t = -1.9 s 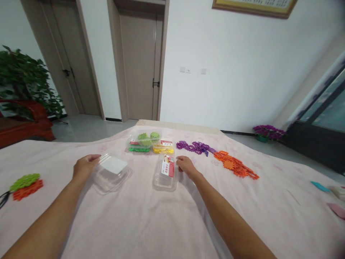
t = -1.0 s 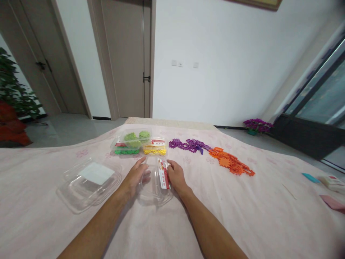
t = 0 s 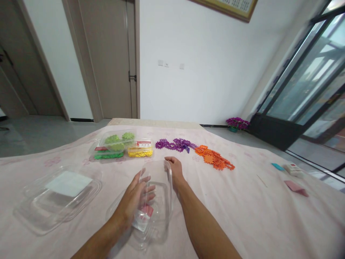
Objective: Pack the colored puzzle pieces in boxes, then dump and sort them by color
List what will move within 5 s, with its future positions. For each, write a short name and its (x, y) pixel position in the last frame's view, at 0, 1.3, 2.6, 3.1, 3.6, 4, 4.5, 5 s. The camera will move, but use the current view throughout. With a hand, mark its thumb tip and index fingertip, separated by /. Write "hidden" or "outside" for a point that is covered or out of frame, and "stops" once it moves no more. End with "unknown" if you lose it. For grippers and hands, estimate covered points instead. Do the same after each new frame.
small clear plastic box: (156, 198) (189, 137) (164, 136) (175, 143) (171, 148) (186, 142) (182, 149) (186, 143)
pile of purple puzzle pieces: (176, 145) (176, 145) (173, 156) (177, 158) (173, 159) (175, 168) stops
left hand: (146, 179)/(143, 170) (135, 173)/(136, 169) (135, 176)/(139, 173) stops
right hand: (165, 160)/(164, 159) (200, 135)/(200, 128) (175, 137)/(171, 130) (189, 145)/(180, 139) (187, 151)/(178, 143) (197, 148)/(193, 137) (196, 152)/(190, 145) (197, 146)/(194, 138)

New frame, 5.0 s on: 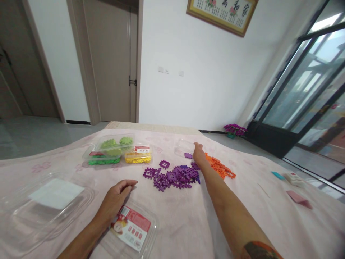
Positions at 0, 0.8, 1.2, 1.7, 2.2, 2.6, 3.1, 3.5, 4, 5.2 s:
small clear plastic box: (186, 150) (181, 163) (166, 167) (211, 150) (208, 152) (214, 164) (228, 149) (151, 194) (121, 208) (132, 209)
clear lid with red label: (130, 229) (135, 249) (113, 230) (69, 192) stops
pile of purple puzzle pieces: (174, 177) (174, 185) (173, 185) (175, 187) (175, 187) (175, 187) (175, 187) (175, 187) (175, 187) (169, 190)
pile of orange puzzle pieces: (220, 167) (220, 167) (220, 167) (211, 166) (211, 167) (215, 173) (222, 179) stops
left hand: (134, 186)/(137, 183) (150, 206)/(154, 202) outside/(164, 230) (144, 219)/(157, 200) (150, 211)/(151, 189) (153, 205)/(147, 184) (153, 205)/(149, 183) (131, 204)/(133, 189) (115, 192)/(112, 178) (121, 229)/(114, 187)
right hand: (197, 153)/(194, 144) (196, 170)/(188, 156) (184, 173)/(175, 161) (219, 157)/(218, 147) (219, 156)/(216, 149) (227, 168)/(220, 160) (238, 164)/(241, 151) (165, 186)/(166, 182) (140, 197)/(136, 203) (180, 179)/(179, 171)

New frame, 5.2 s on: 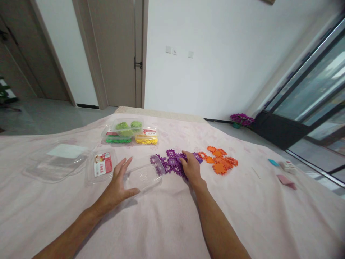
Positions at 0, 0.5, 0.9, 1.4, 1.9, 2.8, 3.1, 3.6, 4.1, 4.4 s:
small clear plastic box: (144, 175) (141, 166) (139, 167) (139, 166) (138, 164) (134, 166) (137, 167) stops
purple square frame piece: hidden hidden (162, 163) (151, 156) (127, 169) stops
purple square frame piece: hidden hidden hidden hidden (151, 157) (158, 154) (162, 148) (142, 165) stops
left hand: (138, 186)/(130, 159) (133, 177)/(128, 152) (132, 175)/(128, 153) (132, 180)/(128, 152) (134, 178)/(130, 154) (130, 171)/(124, 154) (132, 175)/(129, 156) stops
right hand: (183, 157)/(182, 152) (167, 168)/(165, 160) (165, 164)/(162, 158) (160, 153)/(157, 149) (155, 150)/(149, 145) (158, 158)/(157, 152) (164, 148)/(163, 145) (164, 152)/(161, 150) (167, 175)/(164, 163) (171, 162)/(168, 162)

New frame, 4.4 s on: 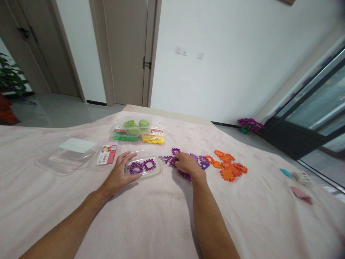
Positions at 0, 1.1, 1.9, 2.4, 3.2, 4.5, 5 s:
purple toothed puzzle piece: (175, 162) (174, 154) (150, 164) (150, 164) hidden hidden hidden
small purple triangle piece: (165, 159) (165, 159) (165, 159) (164, 156) (151, 162) hidden hidden
light purple gear piece: hidden hidden hidden hidden hidden (174, 161) (157, 152)
right hand: (177, 164)/(174, 164) (177, 154)/(175, 151) (169, 154)/(167, 147) (167, 159)/(166, 159) (163, 157)/(158, 157) (175, 167)/(174, 160) (160, 153)/(158, 148)

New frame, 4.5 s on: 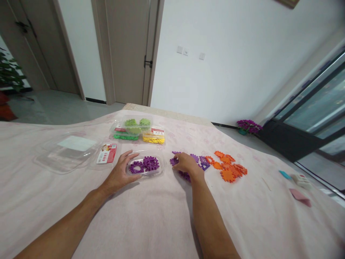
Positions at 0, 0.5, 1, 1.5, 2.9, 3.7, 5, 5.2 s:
small clear plastic box: (144, 166) (144, 166) (145, 166) (145, 166) (145, 165) (147, 169) (149, 159) (149, 159)
pile of purple puzzle pieces: (191, 165) (191, 165) (191, 165) (190, 168) (173, 170) stops
light purple gear piece: (175, 161) (158, 152) (137, 167) (137, 167) (137, 167) hidden hidden hidden
handful of purple puzzle pieces: hidden hidden (188, 172) (187, 169) (153, 158) (149, 164) (152, 157) (152, 157)
left hand: (140, 174)/(138, 155) (140, 174)/(137, 154) (140, 173)/(138, 155) (140, 173)/(138, 156) (141, 174)/(139, 155) (138, 161)/(137, 165) (145, 164)/(141, 149) (145, 165)/(141, 149)
right hand: (175, 167)/(175, 160) (161, 153)/(159, 148) (186, 155)/(185, 148) (187, 177)/(187, 163) (159, 157)/(155, 153) (160, 158)/(156, 154) (183, 163)/(181, 157) (183, 160)/(181, 157)

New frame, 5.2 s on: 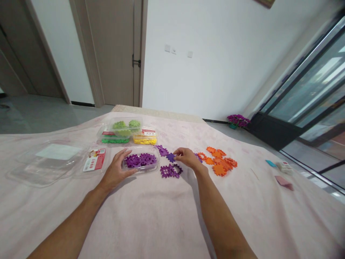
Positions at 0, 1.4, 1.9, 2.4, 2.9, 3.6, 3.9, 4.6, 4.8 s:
left hand: (136, 167)/(132, 152) (137, 172)/(147, 168) (140, 172)/(154, 164) (142, 173)/(151, 162) (142, 172)/(149, 162) (143, 172)/(148, 163) (144, 169)/(144, 170) (141, 169)/(140, 155) (139, 168)/(138, 157)
right hand: (176, 159)/(174, 156) (156, 154)/(152, 152) (156, 153)/(153, 150) (156, 154)/(153, 151) (157, 161)/(149, 161) (158, 161)/(147, 163) (182, 148)/(177, 146) (197, 161)/(196, 160) (196, 165)/(197, 159)

